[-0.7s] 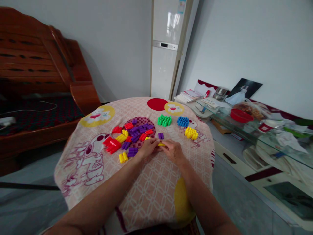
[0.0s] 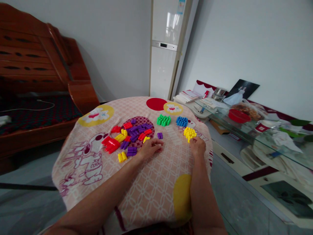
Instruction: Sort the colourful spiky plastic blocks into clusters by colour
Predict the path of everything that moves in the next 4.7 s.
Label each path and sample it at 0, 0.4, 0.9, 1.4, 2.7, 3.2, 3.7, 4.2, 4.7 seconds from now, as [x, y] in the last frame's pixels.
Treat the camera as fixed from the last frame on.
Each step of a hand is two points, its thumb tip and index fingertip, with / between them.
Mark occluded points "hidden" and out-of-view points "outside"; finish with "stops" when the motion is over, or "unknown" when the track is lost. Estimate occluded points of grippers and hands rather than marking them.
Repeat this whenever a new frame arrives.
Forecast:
yellow spiky block: [124, 133] [124, 133] [124, 134] [144, 132] [183, 132] [184, 133] [184, 133] [184, 133] hidden
yellow spiky block: [120, 138] [120, 138] [120, 138] [120, 138] [120, 138] [120, 138] [120, 138] [138, 131] [183, 139]
left hand: [163, 146]/[163, 145] [162, 147]/[163, 146] [125, 133]/[125, 130] [145, 133]/[143, 132] [184, 137]/[182, 132] [181, 140]/[181, 130] [132, 130]/[132, 128] [137, 128]/[138, 126] [182, 135]/[182, 137]
right hand: [193, 140]/[192, 140] [193, 140]/[193, 138] [195, 139]/[195, 138] [190, 136]/[188, 137] [199, 137]/[196, 139] [198, 137]/[195, 139] [197, 137]/[194, 137] [199, 137]/[196, 139] [201, 138]/[197, 140]

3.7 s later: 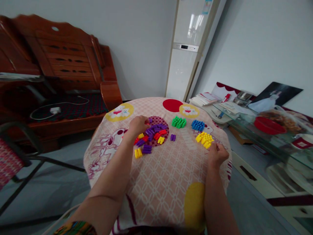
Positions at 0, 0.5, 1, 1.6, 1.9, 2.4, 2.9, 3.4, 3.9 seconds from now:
yellow spiky block: [141, 136] [154, 130] [199, 143] [202, 144] [201, 142] hidden hidden hidden hidden
yellow spiky block: [161, 140] [161, 140] [161, 140] [161, 140] [161, 140] [170, 141] [178, 142] [198, 151] [197, 152]
left hand: [148, 128]/[149, 126] [153, 127]/[154, 125] [197, 139]/[197, 142] [197, 143]/[198, 139] [195, 144]/[196, 141] [164, 139]/[164, 138] [180, 139]/[180, 139] [179, 139]/[181, 138] [178, 143]/[180, 143]
right hand: [214, 143]/[211, 144] [217, 144]/[213, 145] [219, 145]/[214, 147] [216, 145]/[211, 146] [216, 145]/[212, 146] [217, 145]/[213, 145] [181, 146]/[181, 140] [214, 144]/[211, 143] [196, 149]/[199, 151]

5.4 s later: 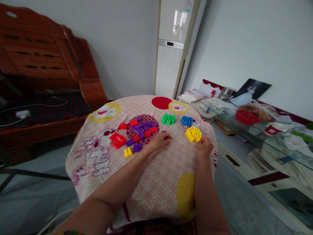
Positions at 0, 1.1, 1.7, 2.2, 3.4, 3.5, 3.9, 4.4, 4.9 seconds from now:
yellow spiky block: [128, 152] [154, 137] [200, 137] [194, 139] hidden hidden hidden hidden hidden
purple spiky block: hidden hidden hidden hidden hidden hidden [150, 124] [155, 122] [160, 125]
left hand: [169, 142]/[171, 141] [154, 137]/[154, 137] [200, 140]/[198, 139] [179, 133]/[183, 129] [147, 124]/[151, 121] [151, 125]/[154, 122] [151, 127]/[152, 124] [155, 124]/[157, 120] [159, 124]/[163, 123]
right hand: [199, 141]/[199, 137] [200, 140]/[201, 137] [203, 142]/[201, 137] [203, 142]/[202, 138] [169, 131]/[167, 132] [168, 132]/[166, 132] [167, 132]/[166, 132] [164, 134]/[163, 130] [162, 135]/[162, 133]

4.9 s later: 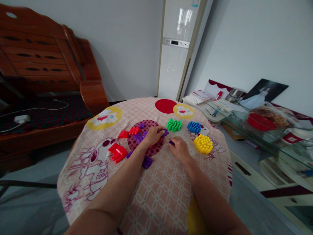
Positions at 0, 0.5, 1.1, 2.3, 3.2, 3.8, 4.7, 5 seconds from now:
purple spiky block: [172, 142] [174, 142] [178, 140] [182, 140] stops
purple spiky block: [165, 133] [170, 138] [175, 142] [181, 140] stops
purple spiky block: hidden hidden hidden [152, 128] [165, 133] [178, 141] stops
left hand: [164, 132]/[168, 130] [168, 139]/[170, 138] [172, 146]/[173, 141] [153, 132]/[156, 130] [163, 135]/[166, 135] [179, 146]/[180, 142] [179, 146]/[180, 140] [167, 137]/[168, 132]
right hand: [168, 144]/[167, 142] [176, 138]/[177, 142] [180, 135]/[178, 142] [179, 140]/[179, 137] [183, 134]/[182, 138] [188, 132]/[184, 138] stops

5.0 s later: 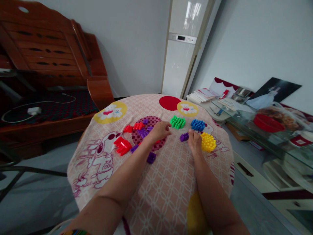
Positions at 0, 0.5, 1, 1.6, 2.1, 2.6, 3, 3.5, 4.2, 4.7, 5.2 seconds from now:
purple spiky block: [151, 128] [152, 127] [157, 123] [183, 132] [184, 133] [184, 133] [184, 133] [184, 133] hidden hidden hidden
purple spiky block: [161, 129] [161, 129] [161, 129] [161, 129] [161, 129] [161, 129] [161, 129] [175, 132] [178, 134] stops
purple spiky block: [155, 135] [155, 135] [155, 135] [155, 135] [155, 135] [155, 135] [155, 135] [155, 135] [155, 135] [155, 135] [168, 134]
left hand: [170, 133]/[171, 128] [151, 131]/[154, 129] [158, 128]/[159, 125] [181, 131]/[186, 130] [177, 131]/[185, 129] [160, 129]/[162, 127] [160, 131]/[160, 128] [172, 132]/[176, 130] [175, 137]/[180, 131] [156, 133]/[159, 131] [166, 133]/[168, 132]

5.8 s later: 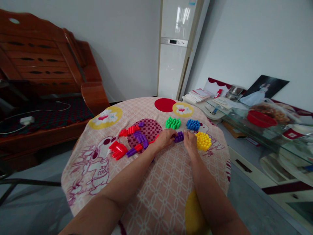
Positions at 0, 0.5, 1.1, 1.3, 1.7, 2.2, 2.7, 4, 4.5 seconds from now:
purple spiky block: [138, 134] [138, 134] [141, 134] [142, 134] [144, 133] [171, 129] [175, 133] [175, 133] hidden
purple spiky block: [141, 124] [141, 124] [141, 124] [141, 124] [141, 124] [141, 124] [141, 124] [160, 128] [171, 133]
left hand: [173, 138]/[177, 138] [142, 131]/[144, 129] [136, 134]/[139, 132] [136, 135]/[140, 132] [143, 130]/[144, 130] [168, 130]/[168, 129] [173, 132]/[175, 132] [155, 129]/[157, 126] [171, 137]/[170, 135]

